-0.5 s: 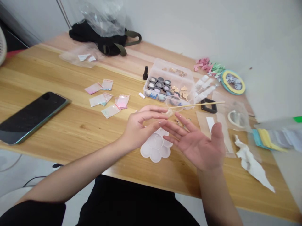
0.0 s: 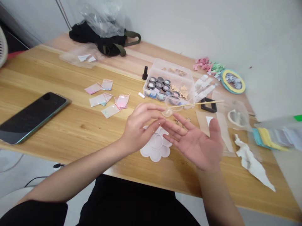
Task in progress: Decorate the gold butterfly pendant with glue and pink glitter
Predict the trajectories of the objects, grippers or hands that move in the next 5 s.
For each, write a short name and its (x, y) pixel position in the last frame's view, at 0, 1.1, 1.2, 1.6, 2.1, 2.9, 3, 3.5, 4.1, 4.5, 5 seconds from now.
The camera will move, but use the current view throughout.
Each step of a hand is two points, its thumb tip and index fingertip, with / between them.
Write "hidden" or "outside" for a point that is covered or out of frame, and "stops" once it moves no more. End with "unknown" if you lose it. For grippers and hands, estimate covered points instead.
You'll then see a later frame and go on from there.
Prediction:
left hand: (163, 120)/(164, 120) (164, 118)/(163, 121) (164, 117)/(163, 121) (168, 125)/(164, 126) (162, 115)/(160, 121) (169, 122)/(163, 127) (170, 124)/(164, 127) (171, 123)/(168, 126) (170, 121)/(172, 126) (175, 126)/(175, 130) (178, 137)/(176, 132)
right hand: (215, 113)/(174, 113) (218, 114)/(177, 110) (217, 115)/(176, 111) (214, 119)/(171, 112) (221, 115)/(194, 111) (222, 115)/(199, 114) (222, 115)/(199, 114) (222, 116)/(198, 116) (220, 115)/(195, 116) stops

